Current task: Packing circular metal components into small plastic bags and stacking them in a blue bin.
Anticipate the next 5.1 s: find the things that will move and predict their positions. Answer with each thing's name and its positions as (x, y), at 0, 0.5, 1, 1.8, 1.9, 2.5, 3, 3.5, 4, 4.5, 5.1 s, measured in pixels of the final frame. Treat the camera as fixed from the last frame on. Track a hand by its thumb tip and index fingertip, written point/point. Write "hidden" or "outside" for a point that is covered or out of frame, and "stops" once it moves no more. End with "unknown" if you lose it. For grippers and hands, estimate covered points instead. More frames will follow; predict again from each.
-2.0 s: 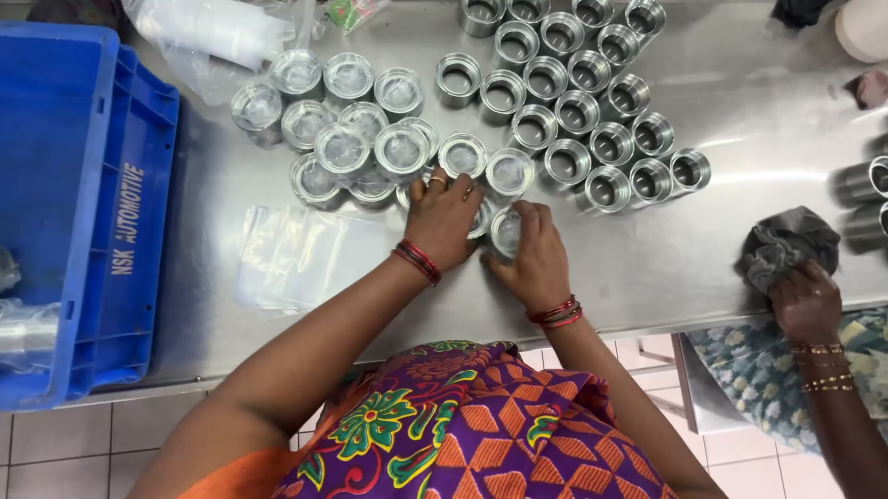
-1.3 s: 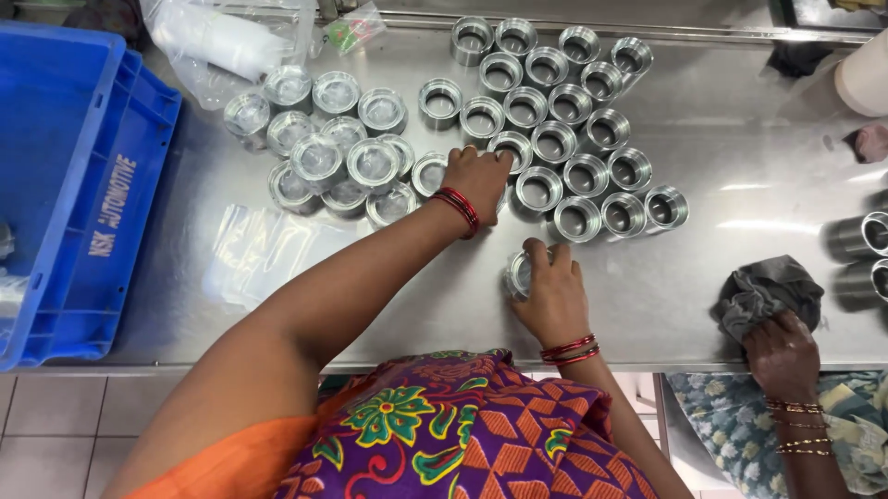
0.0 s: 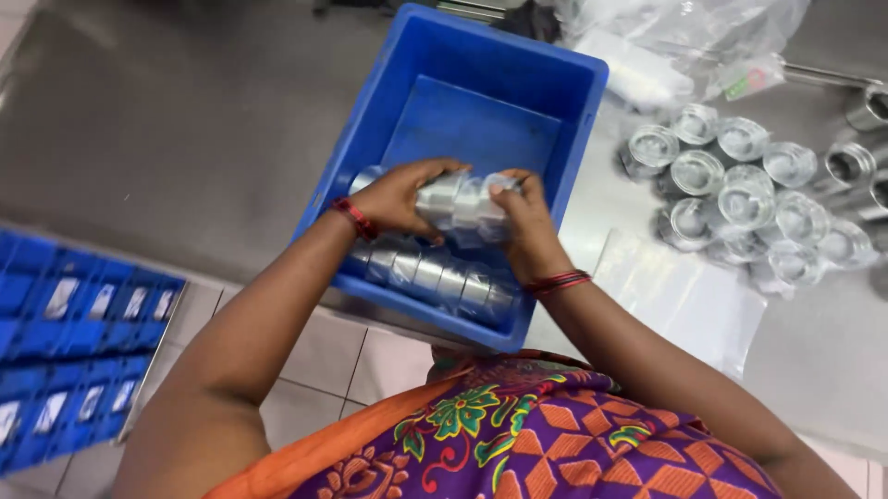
bagged metal ring: (486, 205) (410, 221) (355, 210) (366, 218) (353, 215) (405, 205) (405, 205) (405, 205) hidden hidden hidden
bagged metal ring: (441, 198) (372, 208) (320, 197) (320, 197) (320, 197) (320, 197) (320, 197) (320, 197) hidden hidden hidden
bagged metal ring: (742, 205) (742, 205) (606, 158) hidden hidden hidden hidden hidden hidden hidden hidden
bagged metal ring: (690, 222) (690, 222) (690, 222) (690, 222) (690, 222) (619, 205) (649, 225) (677, 211) (414, 142) (396, 164) (281, 157)
bagged metal ring: (842, 243) (842, 243) (842, 243) (842, 243) (842, 243) (783, 218) (763, 243) (769, 233) (460, 164) (445, 195) (328, 176)
bagged metal ring: (794, 262) (794, 262) (794, 262) (794, 262) (794, 262) (794, 262) (794, 262) (794, 262) (794, 262) (794, 262) (680, 252)
left hand: (439, 243)/(469, 168) (452, 266)/(465, 220) (419, 270)/(441, 230) (414, 270)/(423, 218) (403, 274)/(410, 222) (603, 239)/(605, 173) (651, 232)/(659, 218) (688, 233)/(660, 188) (396, 81)/(424, 111) (469, 153)/(465, 157) (527, 151)/(540, 118)
right hand: (497, 189)/(502, 177) (444, 235)/(438, 200) (591, 202)/(626, 140) (648, 250)/(661, 199) (721, 258)/(736, 218) (735, 244)/(763, 186) (728, 275)/(741, 221) (735, 253)/(766, 206) (475, 134)/(479, 123) (449, 135)/(460, 146) (646, 254)/(710, 244)

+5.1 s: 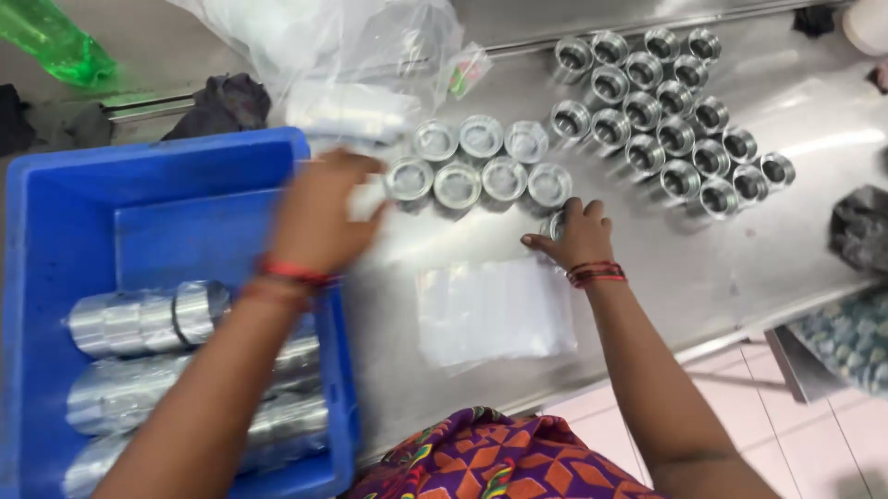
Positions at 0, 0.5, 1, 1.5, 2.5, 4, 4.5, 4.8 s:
bagged metal ring: (548, 184) (648, 158) (631, 173) (618, 251) (297, 322) (376, 296) (376, 296) hidden
bagged metal ring: (558, 226) (571, 182) (573, 185) (614, 206) (351, 299) (407, 292) (407, 292) hidden
bagged metal ring: (457, 184) (505, 192) (544, 180) (543, 202) (282, 312) (339, 300) (339, 300) hidden
bagged metal ring: (409, 180) (409, 180) (409, 180) (409, 180) (409, 180) (506, 162) (506, 212) (410, 210)
bagged metal ring: (526, 141) (526, 141) (526, 141) (526, 141) (526, 141) (556, 163) (571, 176) (484, 187)
left hand: (386, 207)/(383, 171) (488, 236)/(476, 192) (534, 197)/(527, 156) (560, 203)/(524, 155) (350, 319)/(351, 252) (503, 194)/(493, 142) (520, 228)/(493, 197) (441, 189)/(402, 143)
right hand: (532, 237)/(575, 206) (548, 215)/(562, 160) (549, 214)/(558, 161) (594, 222)/(572, 174) (386, 297)/(379, 254) (531, 201)/(522, 155) (554, 202)/(553, 158) (468, 207)/(457, 135)

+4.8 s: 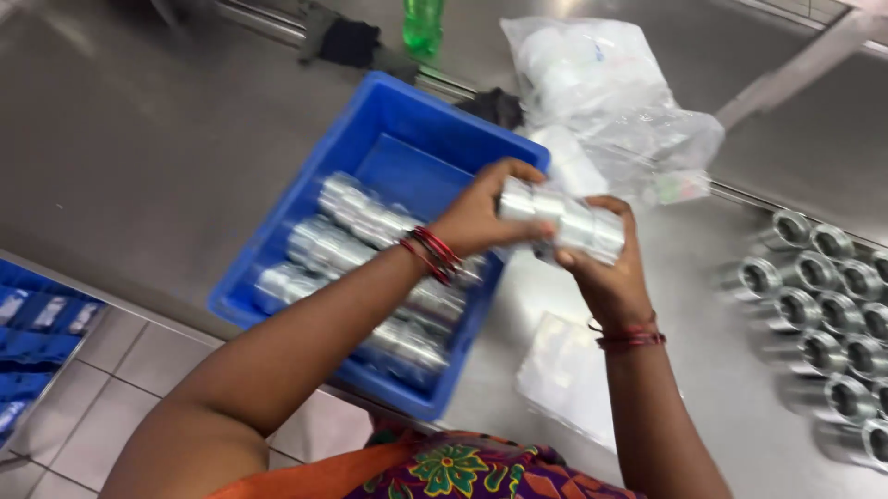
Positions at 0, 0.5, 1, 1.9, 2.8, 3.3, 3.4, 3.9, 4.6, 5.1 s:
bagged metal ring: (530, 205) (377, 191) (338, 180) (392, 153) stops
bagged metal ring: (590, 233) (414, 207) (374, 194) (390, 171) stops
threaded metal ring: (755, 277) (755, 277) (755, 277) (674, 362) (676, 381) (696, 372) (714, 374) (671, 295) stops
threaded metal ring: (792, 308) (792, 308) (792, 308) (792, 308) (792, 308) (792, 308) (792, 308) (741, 312) (698, 387) (651, 370)
small clear plastic bag: hidden hidden hidden (571, 390) (607, 385) (628, 370) (660, 370) hidden hidden hidden
small clear plastic bag: hidden hidden hidden hidden hidden hidden hidden (566, 381) (662, 410) (608, 373)
left hand: (546, 230)/(539, 181) (418, 160)/(419, 164) (390, 184)/(379, 178) (578, 382)/(574, 380) (614, 386)/(627, 364) (618, 375)/(614, 353) (595, 376)/(596, 355) (580, 358)/(576, 359) (672, 376)/(673, 369) (598, 364)/(608, 348)
right hand: (560, 252)/(585, 199) (434, 176)/(434, 165) (410, 202)/(408, 180) (627, 376)/(642, 336) (614, 369)/(622, 369) (631, 373)/(645, 367) (662, 375)/(678, 370) (697, 339)/(708, 290) (608, 412)/(630, 340) (613, 380)/(627, 366)

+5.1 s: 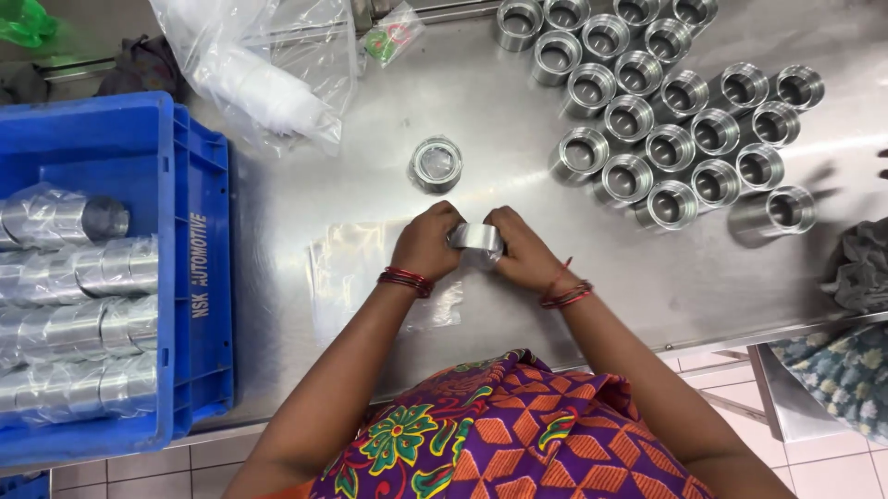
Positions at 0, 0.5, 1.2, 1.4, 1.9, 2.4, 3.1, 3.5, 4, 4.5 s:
threaded metal ring: (476, 238) (500, 186) (466, 188) stops
threaded metal ring: (583, 152) (583, 152) (475, 266) (506, 272) (485, 257) (549, 223) (508, 200) stops
threaded metal ring: (627, 179) (627, 179) (627, 179) (627, 179) (627, 179) (627, 179) (497, 292) (492, 290) (497, 265) (502, 147)
small clear plastic bag: (476, 247) (499, 186) hidden hidden hidden hidden hidden hidden hidden hidden
small clear plastic bag: hidden (438, 289) (468, 266) (502, 274) (483, 267) (544, 223) hidden hidden hidden hidden
small clear plastic bag: hidden hidden hidden hidden hidden (459, 291) (486, 285) (489, 303) (494, 269) hidden
left hand: (462, 244)/(464, 223) (446, 270)/(442, 260) (463, 268)/(464, 257) (489, 270)/(493, 261) (471, 271)/(468, 242) (469, 285)/(467, 266) (480, 282)/(478, 278) (492, 264)/(490, 256) (479, 273)/(482, 255) (478, 284)/(474, 281)
right hand: (482, 251)/(490, 228) (511, 225)/(512, 189) (498, 268)/(512, 241) (512, 312)/(499, 264) (493, 258)/(500, 242) (556, 240)/(555, 224) (515, 302)/(519, 261) (468, 295)/(475, 248) (494, 299)/(494, 262) (569, 232)/(590, 183)

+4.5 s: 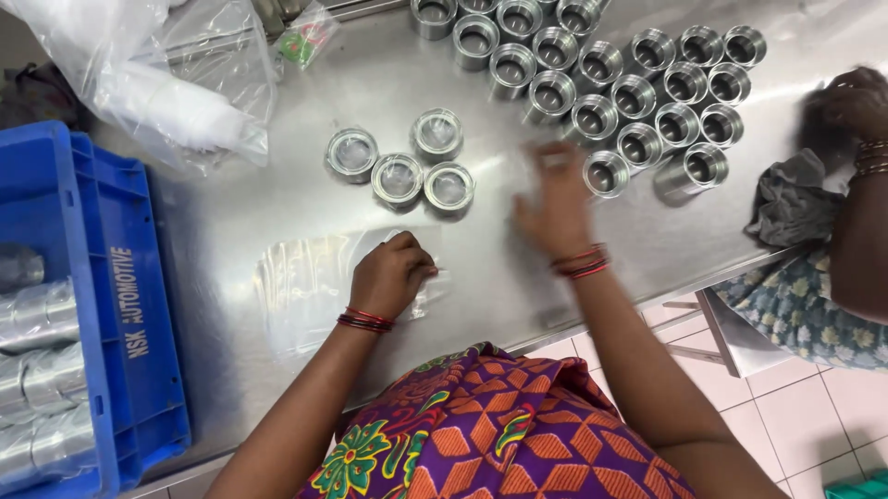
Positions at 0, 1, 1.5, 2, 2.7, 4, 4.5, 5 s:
threaded metal ring: (605, 173) (444, 271) (446, 249) (489, 146) stops
threaded metal ring: (594, 116) (594, 116) (594, 116) (595, 117) (498, 242) (508, 193) stops
threaded metal ring: (638, 144) (638, 144) (638, 144) (638, 144) (638, 144) (644, 139) (517, 253) (470, 271)
small clear plastic bag: (430, 281) (457, 287) (449, 262) hidden hidden hidden hidden hidden
small clear plastic bag: hidden hidden hidden (428, 286) (460, 253) hidden hidden hidden
small clear plastic bag: hidden hidden hidden hidden hidden (436, 271) (461, 258) (498, 278)
left hand: (434, 271)/(429, 269) (437, 252)/(434, 245) (430, 263)/(428, 248) (433, 272)/(430, 271) (448, 260)/(444, 261) (443, 271)/(439, 269) (448, 270)/(445, 263) (465, 271)/(465, 260)
right hand: (518, 206)/(530, 154) (430, 282)/(430, 234) (454, 281)/(453, 251) (556, 155)/(578, 104) (489, 266)/(479, 219) (598, 160)/(636, 120) (508, 284)/(504, 224) (465, 278)/(464, 251)

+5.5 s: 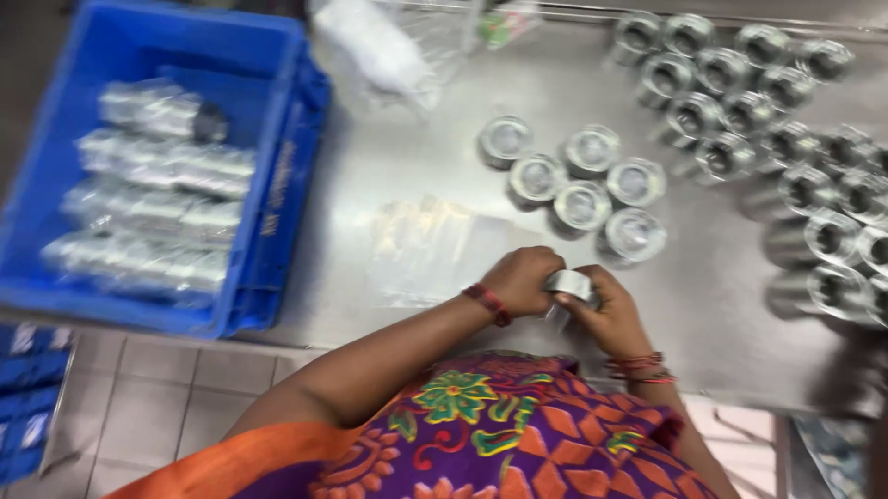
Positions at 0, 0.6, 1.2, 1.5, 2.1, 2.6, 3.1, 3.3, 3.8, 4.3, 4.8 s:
threaded metal ring: (536, 179) (534, 177) (487, 154) stops
threaded metal ring: (581, 207) (584, 197) (528, 180) stops
threaded metal ring: (591, 150) (589, 145) (532, 116) stops
threaded metal ring: (635, 183) (643, 163) (619, 127) stops
threaded metal ring: (634, 234) (637, 210) (571, 144) stops
threaded metal ring: (572, 286) (630, 260) (578, 191) stops
threaded metal ring: hidden (688, 175) (670, 171) (604, 263) (571, 273) (564, 265) (612, 225) stops
threaded metal ring: hidden (743, 205) (743, 205) (743, 205) (743, 205) (743, 205) (743, 205) (715, 204) (580, 278) (562, 276) (610, 291)
small clear plastic bag: hidden hidden (501, 291) (508, 285) (573, 287) (553, 271) hidden hidden hidden hidden hidden
small clear plastic bag: hidden hidden hidden hidden hidden hidden (505, 281) (530, 291) (543, 274) (538, 278) (534, 286)
left hand: (551, 296)/(555, 276) (603, 224)/(622, 176) (518, 298)/(517, 277) (517, 270)/(518, 268) (559, 260)/(563, 250) (537, 267)/(531, 254) (515, 263)/(509, 262) (535, 287)/(531, 284) (538, 279)/(536, 271) (545, 266)/(545, 262) (529, 258)/(528, 255)
right hand: (561, 306)/(569, 281) (592, 304)/(635, 202) (628, 204)/(677, 151) (587, 273)/(604, 232) (528, 295)/(541, 249) (546, 286)/(546, 265) (666, 222)/(708, 196) (670, 222)/(721, 200) (567, 297)/(580, 259) (524, 306)/(569, 242) (585, 306)/(616, 256)

